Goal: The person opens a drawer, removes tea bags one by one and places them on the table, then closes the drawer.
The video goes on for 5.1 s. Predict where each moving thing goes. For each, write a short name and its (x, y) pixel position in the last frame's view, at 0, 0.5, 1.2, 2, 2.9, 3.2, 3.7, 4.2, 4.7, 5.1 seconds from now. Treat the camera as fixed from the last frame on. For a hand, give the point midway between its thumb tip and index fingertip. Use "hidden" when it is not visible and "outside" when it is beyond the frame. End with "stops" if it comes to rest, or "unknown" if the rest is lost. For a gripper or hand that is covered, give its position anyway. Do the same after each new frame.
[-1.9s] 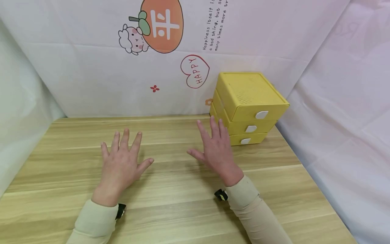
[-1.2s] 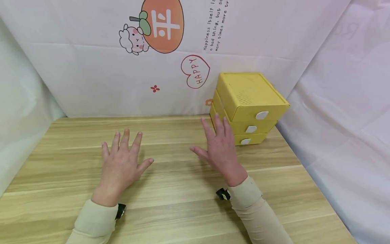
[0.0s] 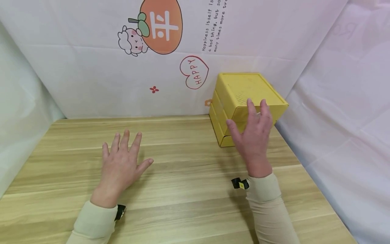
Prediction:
yellow three-drawer cabinet: (245, 110) (245, 110) (245, 110) (245, 110) (248, 110) (247, 111) (246, 112) (244, 112) (240, 112) (236, 113)
right hand: (242, 110) (257, 103) (277, 91) (287, 88) (293, 94) (290, 96) (284, 100) (281, 102) (276, 103) (271, 104)

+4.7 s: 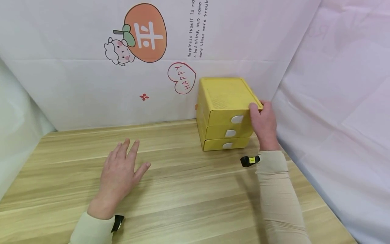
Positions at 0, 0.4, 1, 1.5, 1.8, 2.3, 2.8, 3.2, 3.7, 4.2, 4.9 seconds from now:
yellow three-drawer cabinet: (227, 114) (223, 115) (218, 117) (214, 117) (212, 118) (209, 119) (205, 119) (202, 120) (199, 121) (196, 121) (194, 121)
left hand: (147, 153) (147, 152) (147, 151) (146, 150) (146, 149) (146, 148) (147, 148) (147, 147) (148, 144) (154, 131) (166, 110)
right hand: (261, 103) (256, 104) (250, 105) (246, 105) (243, 106) (240, 106) (236, 107) (232, 107) (229, 107) (227, 108) (223, 108)

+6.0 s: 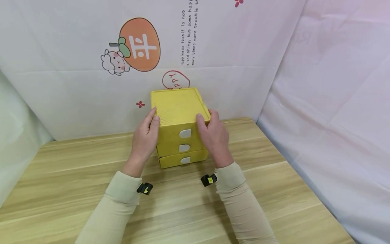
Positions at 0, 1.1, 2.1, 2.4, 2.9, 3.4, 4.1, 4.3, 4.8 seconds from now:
yellow three-drawer cabinet: (181, 127) (171, 128) (165, 129) (162, 129) (159, 129) (156, 128) stops
left hand: (160, 111) (150, 113) (141, 114) (139, 114) (135, 113) (133, 112) (130, 112) stops
right hand: (208, 112) (198, 114) (192, 114) (190, 114) (185, 114) (183, 114) (181, 114) stops

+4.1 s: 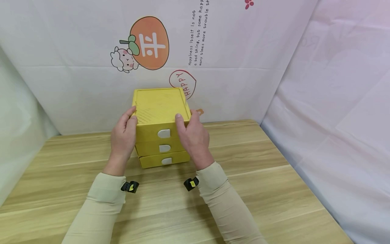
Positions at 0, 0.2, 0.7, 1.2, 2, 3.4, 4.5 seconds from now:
right hand: (188, 113) (187, 113) (187, 113) (187, 113) (177, 113) (161, 133) (162, 137)

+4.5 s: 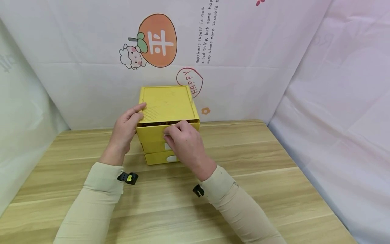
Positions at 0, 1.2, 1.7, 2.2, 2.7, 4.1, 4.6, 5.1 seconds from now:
yellow drawer with white handle: (168, 132) (169, 137) (169, 139) (169, 139) (169, 141) (170, 143) (170, 145) (170, 147)
right hand: (169, 135) (170, 143) (170, 148) (169, 150) (170, 152) (172, 158) (172, 161) (172, 164)

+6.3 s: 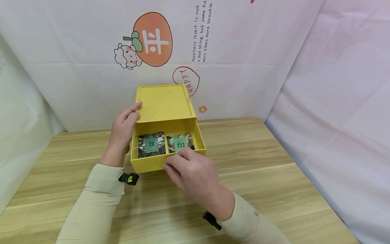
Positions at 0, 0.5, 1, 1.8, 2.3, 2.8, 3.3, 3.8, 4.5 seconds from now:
right hand: (169, 165) (174, 153) (183, 131) (184, 142) (186, 146) (185, 146) (188, 148) (187, 147) (188, 145)

